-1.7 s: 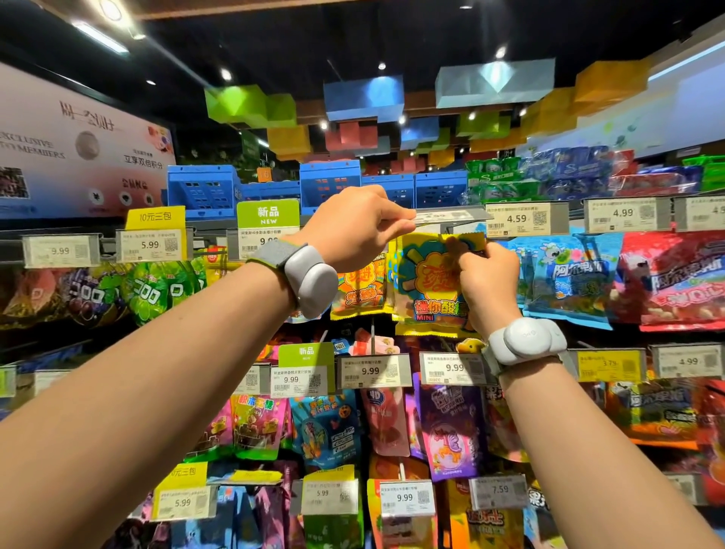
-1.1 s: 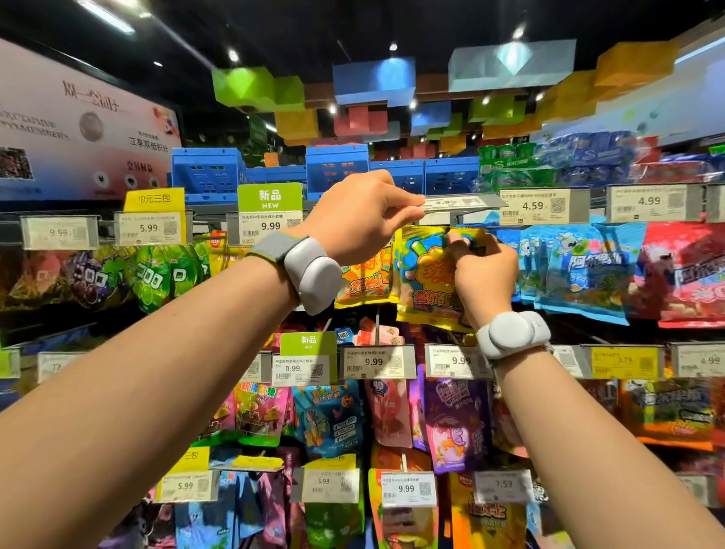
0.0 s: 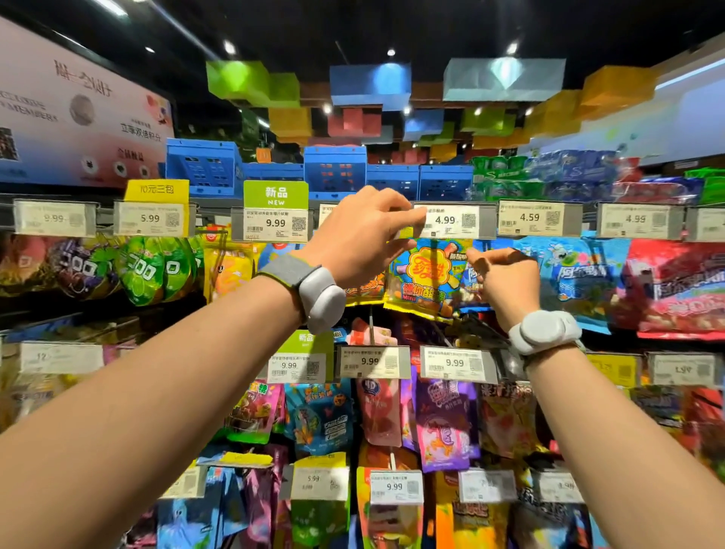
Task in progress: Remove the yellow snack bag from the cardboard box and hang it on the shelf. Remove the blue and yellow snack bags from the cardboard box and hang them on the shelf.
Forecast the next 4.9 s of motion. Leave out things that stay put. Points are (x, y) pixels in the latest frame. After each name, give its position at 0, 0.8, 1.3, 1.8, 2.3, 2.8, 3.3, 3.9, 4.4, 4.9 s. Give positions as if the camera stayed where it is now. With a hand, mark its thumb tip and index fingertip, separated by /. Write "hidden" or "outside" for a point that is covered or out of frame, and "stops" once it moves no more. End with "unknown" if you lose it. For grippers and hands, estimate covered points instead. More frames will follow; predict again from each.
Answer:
left hand: (410, 242)/(416, 224) (333, 288)/(338, 277) (191, 455)/(202, 458) outside outside outside outside outside outside outside
right hand: (468, 248)/(475, 263) (377, 296)/(374, 317) (246, 467)/(234, 497) outside outside outside outside outside outside outside

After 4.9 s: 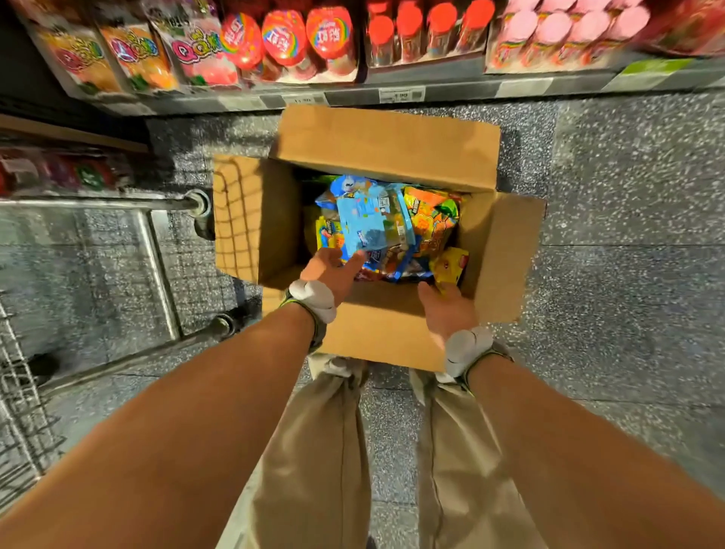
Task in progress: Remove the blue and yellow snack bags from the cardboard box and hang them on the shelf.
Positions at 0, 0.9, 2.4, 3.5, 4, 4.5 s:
light blue candy bag: (374, 221) (374, 221) (340, 204) hidden hidden hidden
yellow gummy pouch: (450, 267) (446, 259) (388, 238) hidden hidden hidden
left hand: (362, 250)/(341, 252) (364, 235)/(358, 242) (348, 247)/(361, 237) unknown
right hand: (428, 301)/(428, 275) (422, 285)/(431, 282) (358, 269)/(359, 253) unknown

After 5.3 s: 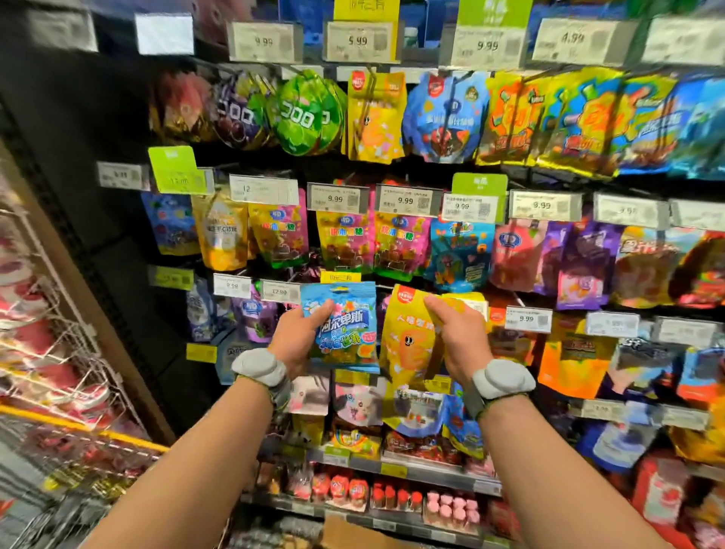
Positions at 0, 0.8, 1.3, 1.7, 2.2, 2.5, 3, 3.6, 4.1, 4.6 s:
light blue candy bag: (342, 326) (309, 206) (301, 154) (310, 138) (315, 132) (310, 126) (299, 109) (299, 103) (301, 109) (306, 110)
yellow gummy pouch: (416, 336) (375, 177) (373, 118) (378, 94) (388, 91) (390, 100) (360, 85) (355, 82) (362, 93) (366, 87)
5.99 price tag with yellow sign: (359, 40) (359, 40) (359, 40) (359, 40) (363, 37) (366, 33) (372, 26) stops
left hand: (333, 304)/(339, 309) (302, 167)/(306, 180) (306, 76)/(287, 109) (325, 39)/(327, 9) (347, 51)/outside (345, 41)/outside (342, 22)/(348, 22) (342, 22)/(346, 31) (343, 28)/(348, 29) (343, 29)/(346, 31)
right hand: (421, 294)/(424, 304) (400, 143)/(404, 158) (413, 88)/(420, 116) (417, 66)/(423, 101) (422, 63)/(421, 93) (416, 69)/(416, 99) (387, 69)/(386, 91) (385, 87)/(377, 81) (380, 101)/(382, 78) (375, 81)/(380, 95)

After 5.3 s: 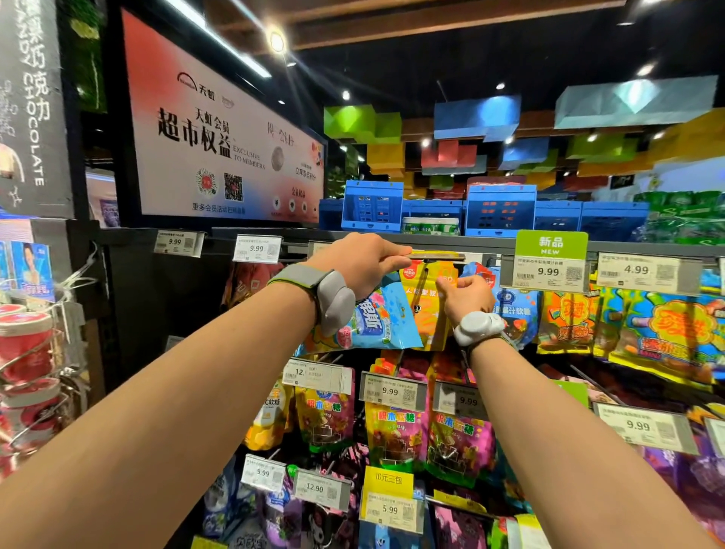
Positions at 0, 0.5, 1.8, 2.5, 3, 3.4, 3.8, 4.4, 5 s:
light blue candy bag: (370, 317) (372, 319) (423, 370) (537, 382) (638, 439) outside outside outside outside
left hand: (410, 257)/(412, 251) (410, 257)/(411, 246) (420, 307)/(401, 339) (522, 311)/(506, 349) (616, 354)/(589, 392) outside outside outside outside
right hand: (439, 275)/(453, 285) (462, 282)/(457, 297) (453, 324)/(449, 342) (557, 344)/(540, 344) (664, 397)/(652, 395) outside outside outside outside

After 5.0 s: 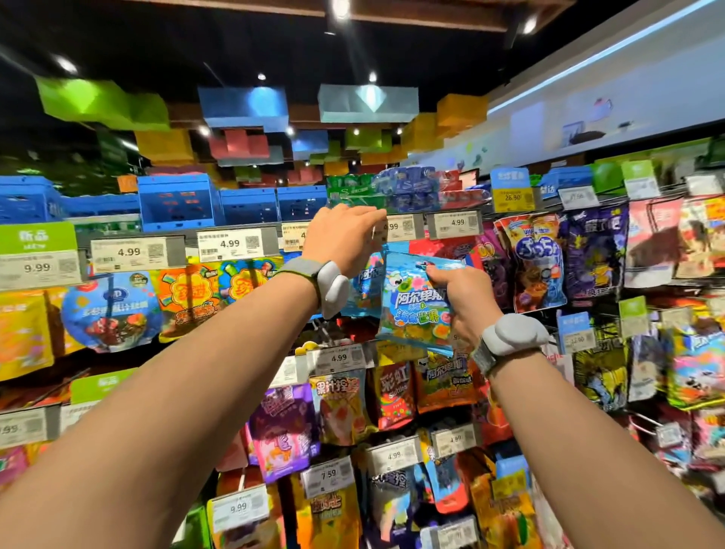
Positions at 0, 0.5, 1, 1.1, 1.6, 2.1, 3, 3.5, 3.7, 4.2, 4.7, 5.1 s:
light blue candy bag: (419, 301) (400, 285) (381, 276) (382, 278) (381, 279) (380, 279) (383, 280) (383, 280) (383, 280) (383, 280) hidden hidden
white 4.99 price tag: (398, 228) (402, 209) (399, 210) (400, 210) (396, 211) (398, 211) (386, 231) (386, 231) (386, 231) (386, 231) hidden hidden
left hand: (381, 239)/(382, 219) (376, 207)/(359, 228) (376, 206)/(363, 225) (377, 207)/(363, 227) (376, 209)/(359, 229) (376, 209)/(358, 232) (377, 275)/(375, 230) (322, 281)/(318, 255) (272, 298)/(276, 295) (122, 419)/(138, 423) outside outside
right hand: (422, 268)/(430, 280) (403, 258)/(409, 266) (408, 247)/(396, 240) (412, 247)/(398, 238) (390, 245)/(404, 266) (392, 249)/(401, 269) (402, 264)/(415, 274) (347, 275)/(351, 293) (313, 307)/(311, 327) (193, 433)/(183, 457) outside outside

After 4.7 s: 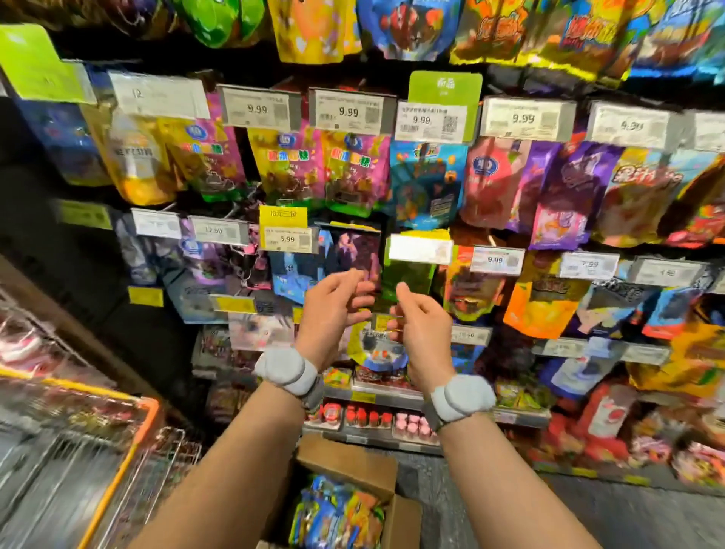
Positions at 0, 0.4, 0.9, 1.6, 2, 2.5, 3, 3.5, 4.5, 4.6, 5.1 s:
dark blue candy bag: (325, 525) (325, 525) (325, 525) (325, 525) (325, 525) (325, 525) (325, 525) (325, 525) (332, 528) (333, 529) (350, 533)
left hand: (359, 272)/(368, 278) (315, 347)/(324, 352) (272, 440)/(279, 447) (285, 531)/(287, 541) (299, 536)/(298, 546) (305, 527)/(305, 533) (317, 519)/(314, 525) (319, 513)/(309, 517) (323, 523)/(318, 531) (323, 516)/(319, 526) (311, 514)/(296, 523)
right hand: (400, 286)/(394, 304) (360, 355)/(358, 376) (344, 455)/(341, 477) (360, 541)/outside outside outside (349, 537)/outside (350, 525)/(358, 539) (336, 528)/(344, 534) (338, 531)/(339, 529) (356, 533)/(359, 531)

